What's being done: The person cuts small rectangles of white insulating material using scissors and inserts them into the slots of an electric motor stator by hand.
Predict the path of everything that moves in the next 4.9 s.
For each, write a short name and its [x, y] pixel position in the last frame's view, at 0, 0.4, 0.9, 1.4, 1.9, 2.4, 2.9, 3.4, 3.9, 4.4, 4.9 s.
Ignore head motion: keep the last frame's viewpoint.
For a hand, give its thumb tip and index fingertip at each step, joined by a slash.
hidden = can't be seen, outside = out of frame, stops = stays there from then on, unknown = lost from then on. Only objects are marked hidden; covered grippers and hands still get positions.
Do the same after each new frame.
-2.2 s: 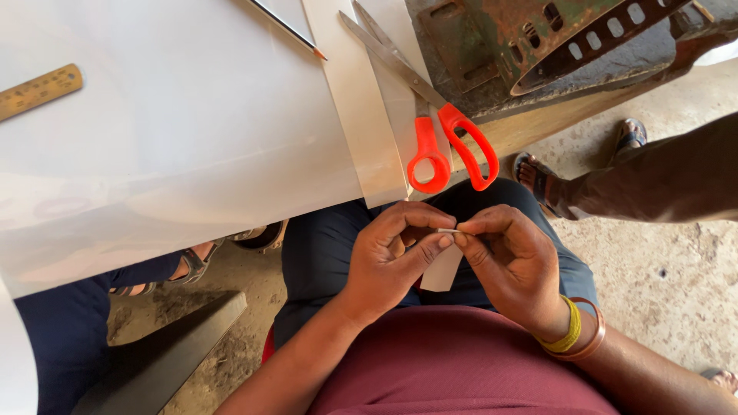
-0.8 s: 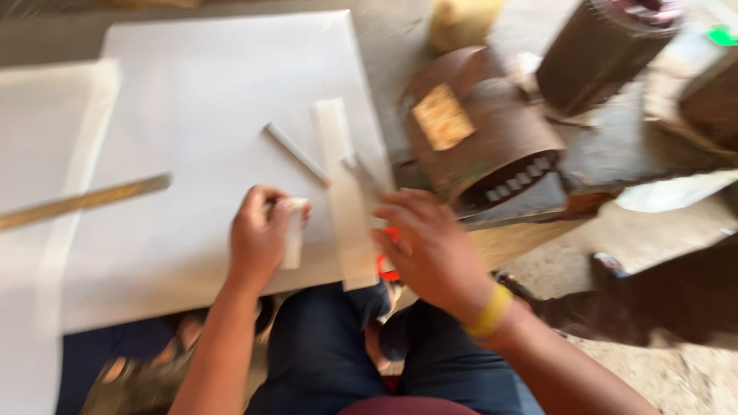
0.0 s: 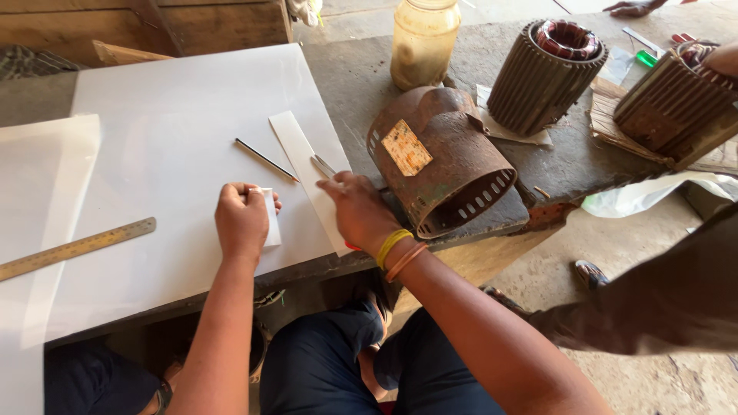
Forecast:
red-handled scissors: [344, 202] [352, 214] [353, 235] [378, 251] [392, 265] [391, 263] [380, 263] [392, 285] [406, 266] [403, 251] [402, 247]
small white insulating paper piece: [270, 217] [273, 217] [275, 219] [277, 219] [260, 202] [274, 260] [265, 257] stops
long white insulating paper strip: [311, 179] [311, 179] [311, 179] [320, 169] [311, 172] [272, 185] stops
left hand: [254, 188]/[258, 189] [258, 188]/[262, 190] [260, 188]/[263, 191] [260, 190]/[263, 189] [257, 199]/[257, 197] [306, 278]/[304, 266] [304, 277]/[298, 262] [301, 278]/[297, 258] [302, 277]/[298, 260] [295, 277]/[296, 259] [296, 276]/[293, 256]
right hand: [343, 204]/[319, 185] [350, 208]/[342, 182] [337, 234]/[340, 221] [344, 237]/[351, 219] [352, 236]/[354, 210] [340, 241]/[341, 231] [333, 243]/[328, 225] [344, 255]/[337, 240] [336, 259]/[310, 243] [329, 258]/[307, 247] [330, 256]/[305, 249]

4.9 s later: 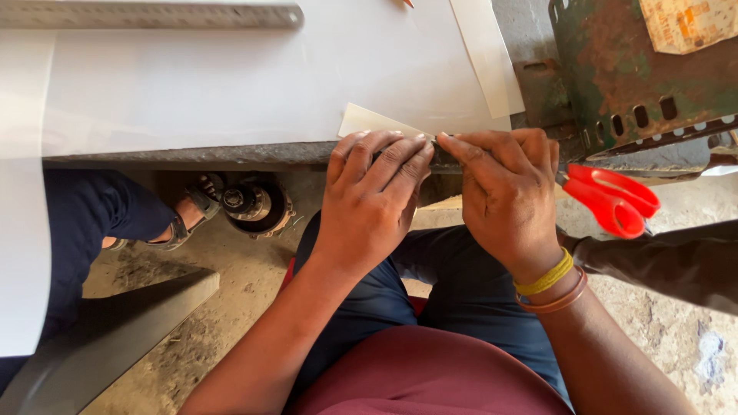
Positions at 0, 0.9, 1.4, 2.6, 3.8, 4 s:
left hand: [419, 171]/[428, 144] [429, 166]/[429, 138] [429, 170]/[428, 136] [415, 169]/[424, 136] [419, 176]/[424, 161] [417, 178]/[424, 162]
right hand: [469, 159]/[443, 139] [463, 157]/[446, 144] [469, 160]/[445, 147] [459, 174]/[433, 161] [459, 157]/[442, 146] [460, 157]/[441, 142]

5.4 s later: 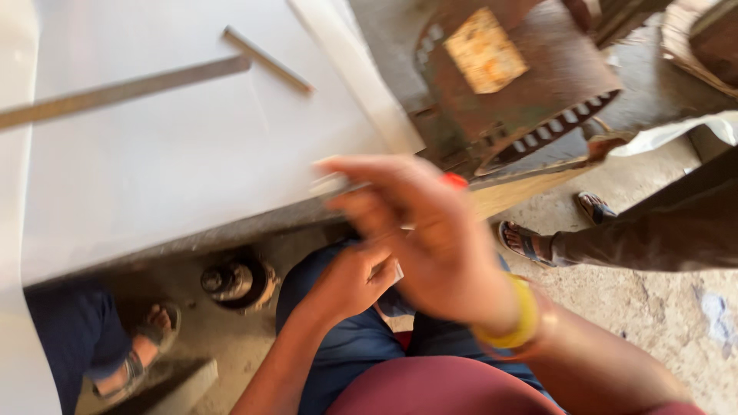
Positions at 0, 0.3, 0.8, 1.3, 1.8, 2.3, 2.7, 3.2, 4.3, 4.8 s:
red-handled scissors: [398, 184] [363, 148] [381, 136] stops
small white insulating paper piece: [394, 272] [372, 299] [402, 236] [413, 260] [426, 267] [480, 242] [555, 173] [543, 152] [547, 149] [561, 146]
left hand: [397, 267]/[403, 250] [389, 273]/[392, 255] [402, 264]/[406, 253] [406, 260]/[403, 256] [402, 252]/[402, 246] [395, 246]/[401, 244] stops
right hand: [364, 209]/[340, 173] [279, 227]/[234, 210] [412, 248]/[421, 231] [427, 271]/[416, 266] [416, 279]/[419, 254] [468, 259]/[472, 218] [531, 179]/[562, 144] [525, 146]/[549, 126] [533, 152]/[546, 128] [552, 136]/[559, 120]

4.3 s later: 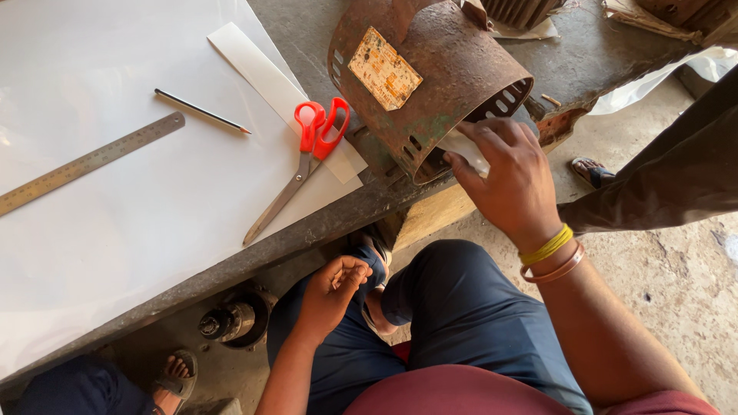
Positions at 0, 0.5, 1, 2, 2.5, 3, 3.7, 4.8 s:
small white insulating paper piece: [466, 150] [477, 144] [475, 142] [470, 136] hidden hidden [460, 132] hidden
right hand: [453, 156]/[459, 129] [467, 136]/[468, 119] [463, 129]/[469, 119] [457, 126]/[458, 122] unknown

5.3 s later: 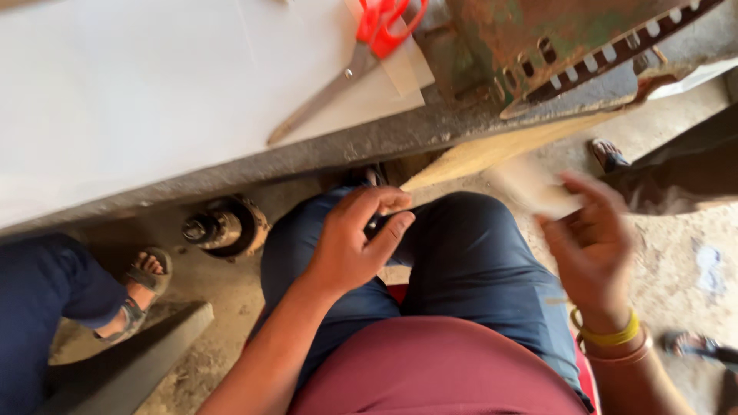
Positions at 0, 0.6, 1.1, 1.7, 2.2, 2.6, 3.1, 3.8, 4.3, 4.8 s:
red-handled scissors: [352, 69] [352, 69] [352, 69] [366, 64] [374, 85] [499, 197] [512, 277] [501, 301] [516, 234] [480, 257]
small white insulating paper piece: [535, 190] [428, 247] [418, 244] [407, 227] [409, 226] [410, 222] [397, 202] [394, 209] stops
left hand: [411, 220]/[407, 201] [427, 265]/[423, 232] [419, 257]/[405, 249] [404, 240]/[402, 228] [404, 236]/[398, 231] [410, 235]/[403, 224] [408, 215]/[408, 217] [406, 218]/[406, 223] [404, 220]/[405, 222] [406, 225]/[411, 226]
right hand: [537, 214]/[560, 175] [444, 262]/[458, 237] [430, 253]/[430, 224] [365, 61]/[348, 53] [353, 106]/[348, 80] [479, 231]/[455, 201] [498, 304]/[485, 282] [453, 362]/[434, 341] [490, 282]/[477, 237] [490, 309]/[474, 250]

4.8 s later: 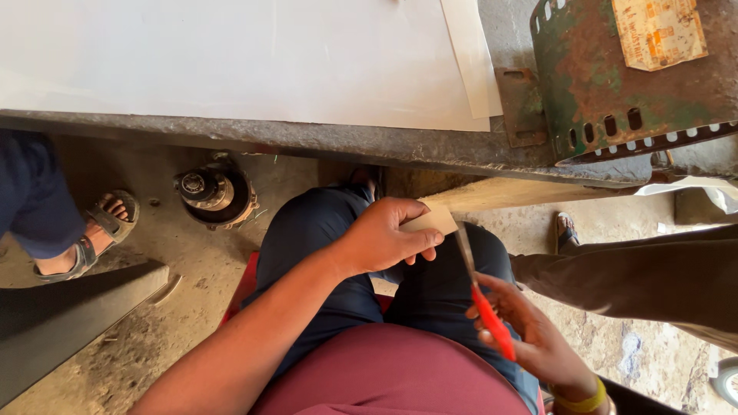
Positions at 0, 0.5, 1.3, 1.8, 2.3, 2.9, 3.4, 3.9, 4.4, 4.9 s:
red-handled scissors: [476, 288] [452, 277] [466, 264] [500, 138] [495, 94] stops
small white insulating paper piece: [430, 222] [432, 232] [423, 237] [416, 222] [424, 230] [437, 244] [434, 246] [439, 256] [444, 257] [445, 256]
left hand: [439, 237]/[439, 240] [437, 248]/[437, 250] [437, 247]/[435, 254] [428, 225]/[430, 234] [436, 224]/[442, 220] [442, 227]/[439, 223] [441, 225]/[442, 226] [452, 234]/[451, 233] [453, 236]/[457, 230] [457, 234]/[459, 228]
right hand: [481, 336]/[478, 280] [456, 328]/[456, 270] [464, 310]/[470, 259] [516, 202]/[519, 157] [509, 210]/[519, 192] [451, 245]/[455, 218] [450, 244]/[453, 240] [456, 246]/[460, 243] [461, 246]/[460, 233] [462, 245]/[465, 236]

